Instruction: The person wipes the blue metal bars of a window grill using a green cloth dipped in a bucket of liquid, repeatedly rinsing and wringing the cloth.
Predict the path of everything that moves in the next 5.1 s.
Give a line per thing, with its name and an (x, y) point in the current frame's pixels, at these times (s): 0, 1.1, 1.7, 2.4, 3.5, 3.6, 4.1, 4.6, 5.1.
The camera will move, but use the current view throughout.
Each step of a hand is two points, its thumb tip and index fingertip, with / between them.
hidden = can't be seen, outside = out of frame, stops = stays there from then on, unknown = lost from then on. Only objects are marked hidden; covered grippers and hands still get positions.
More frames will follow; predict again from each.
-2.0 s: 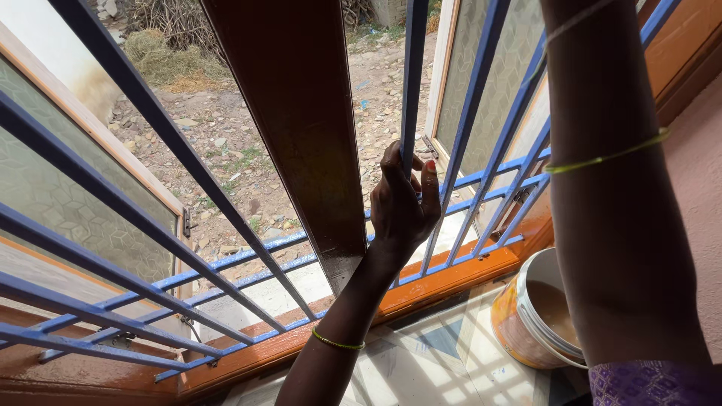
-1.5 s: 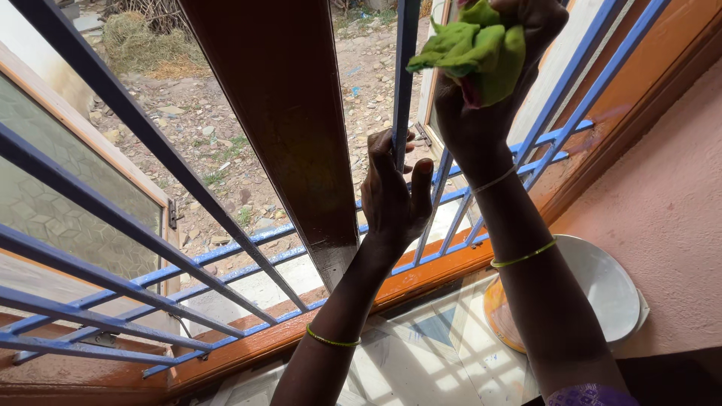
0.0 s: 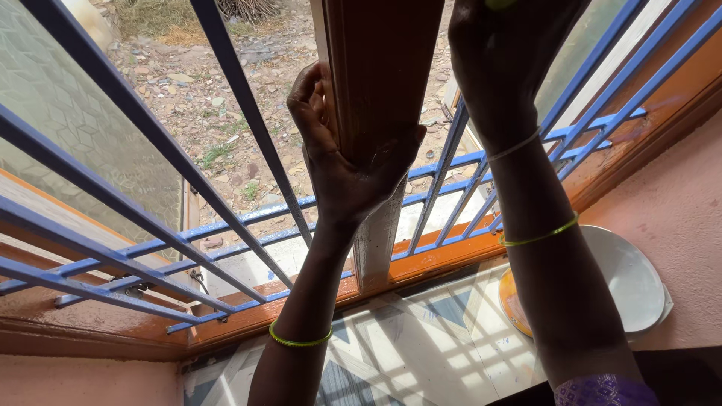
green cloth: hidden (416, 231) (441, 187) (497, 181) (465, 241) (464, 223) (397, 268) (449, 246) (410, 279)
left hand: (416, 136)/(316, 74) (394, 153)/(344, 147) (450, 206)/(420, 149) (453, 130)/(459, 133) (451, 136)/(449, 109) (451, 136)/(450, 113) (455, 142)/(445, 112) (461, 131)/(460, 120) (462, 136)/(460, 139)

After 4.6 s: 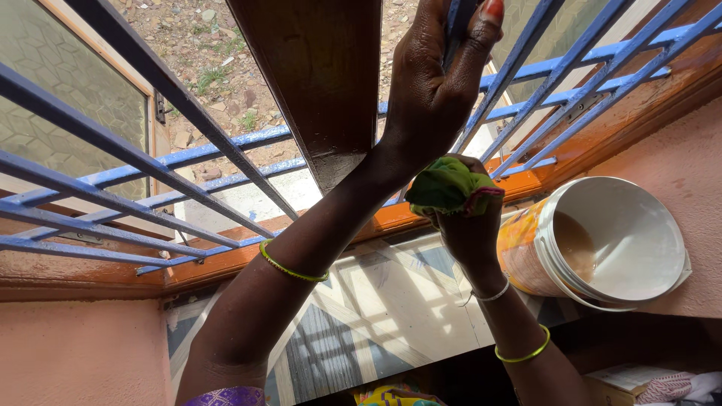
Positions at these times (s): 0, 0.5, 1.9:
green cloth: (449, 187) (403, 221) (465, 192)
left hand: (485, 21)/(485, 6) (485, 31)/(481, 37) (581, 42)/(567, 40)
right hand: (417, 194)/(433, 170) (384, 207)/(402, 187) (423, 178)/(446, 163)

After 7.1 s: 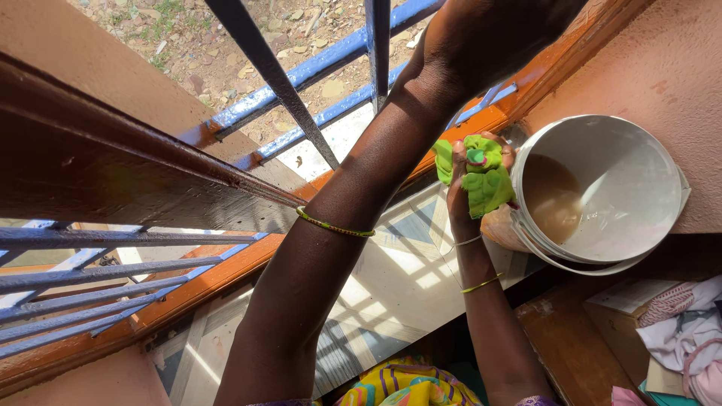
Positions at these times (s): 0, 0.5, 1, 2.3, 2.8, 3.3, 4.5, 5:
green cloth: (478, 173) (587, 34) (511, 102) (590, 66) (556, 94) outside (439, 162) (418, 139)
right hand: (459, 140)/(489, 134) (535, 22)/(576, 11) (468, 105)/(508, 84) (708, 44)/(720, 30) (608, 98)/(621, 63) (589, 62)/(581, 48) (439, 190)/(442, 164) (402, 174)/(404, 152)

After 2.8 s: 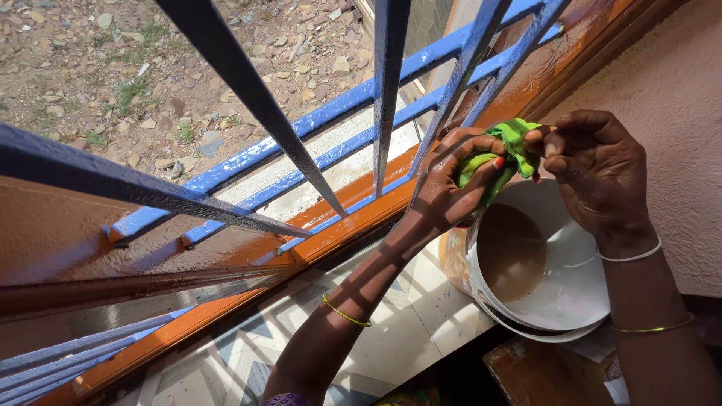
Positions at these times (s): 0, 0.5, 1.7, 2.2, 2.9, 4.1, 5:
green cloth: (502, 152) (541, 65) (397, 212) (380, 180) (401, 163) (439, 173) (435, 137)
left hand: (498, 167)/(496, 149) (468, 184)/(458, 126) (344, 239)/(346, 226) (359, 196)/(350, 175) (357, 191)/(357, 173) (361, 196)/(363, 186) (363, 191)/(363, 199)
right hand: (550, 161)/(559, 126) (531, 121)/(522, 109) (399, 240)/(399, 215) (366, 216)/(366, 194) (379, 190)/(390, 174) (426, 179)/(445, 168) (431, 151)/(447, 146)

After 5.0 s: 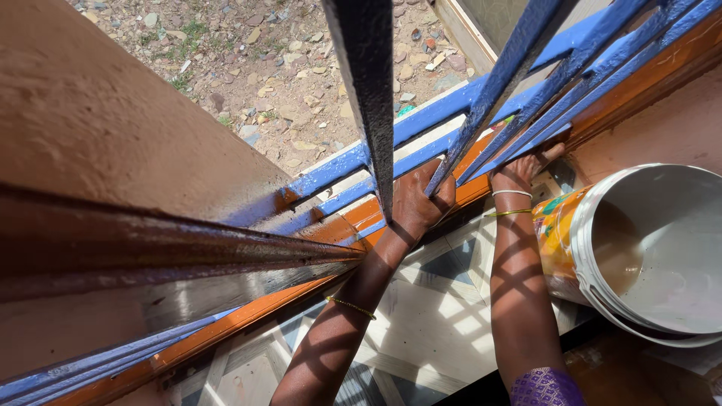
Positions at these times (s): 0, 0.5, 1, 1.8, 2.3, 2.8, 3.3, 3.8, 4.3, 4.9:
green cloth: (505, 122) (511, 124) (514, 138) (518, 163) (459, 194) (399, 190) (384, 201) (388, 202) (390, 207) (383, 215)
left hand: (442, 177)/(441, 186) (443, 178)/(446, 159) (439, 174)/(443, 170) (440, 171)/(435, 184) (444, 174)/(437, 154) (412, 281)/(397, 251) (384, 263)/(387, 255) (390, 267)/(393, 258) (394, 266)/(394, 257) (396, 270)/(391, 261)
right hand: (500, 137)/(517, 131) (499, 132)/(514, 129) (498, 139)/(523, 134) (510, 174)/(532, 158) (419, 221)/(437, 191) (395, 202)/(398, 195) (364, 224)/(351, 215) (343, 219)/(338, 204) (363, 223)/(358, 215) (361, 237)/(351, 224)

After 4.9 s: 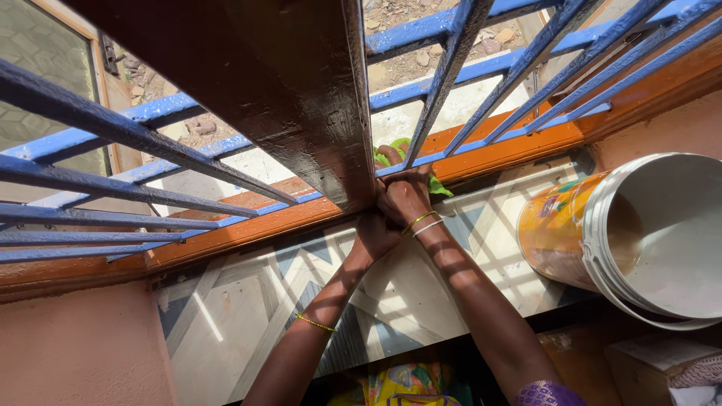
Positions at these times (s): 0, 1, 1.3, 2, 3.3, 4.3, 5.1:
green cloth: (406, 164) (504, 122) (400, 166) (410, 178) (721, 162) hidden (528, 218)
white bucket with orange label: (637, 237) (637, 237) (637, 237) (637, 237) (637, 237) (610, 202) (594, 202)
left hand: (401, 225)/(398, 216) (409, 174)/(407, 159) (450, 186)/(450, 177) (437, 174)/(430, 182) (515, 178)/(485, 181) (555, 152)/(551, 126) (587, 171)/(609, 105)
right hand: (380, 179)/(374, 165) (496, 144)/(502, 131) (405, 191)/(413, 181) (417, 186)/(450, 171) (720, 185)/outside (510, 229)/(512, 214) (536, 207)/(526, 200)

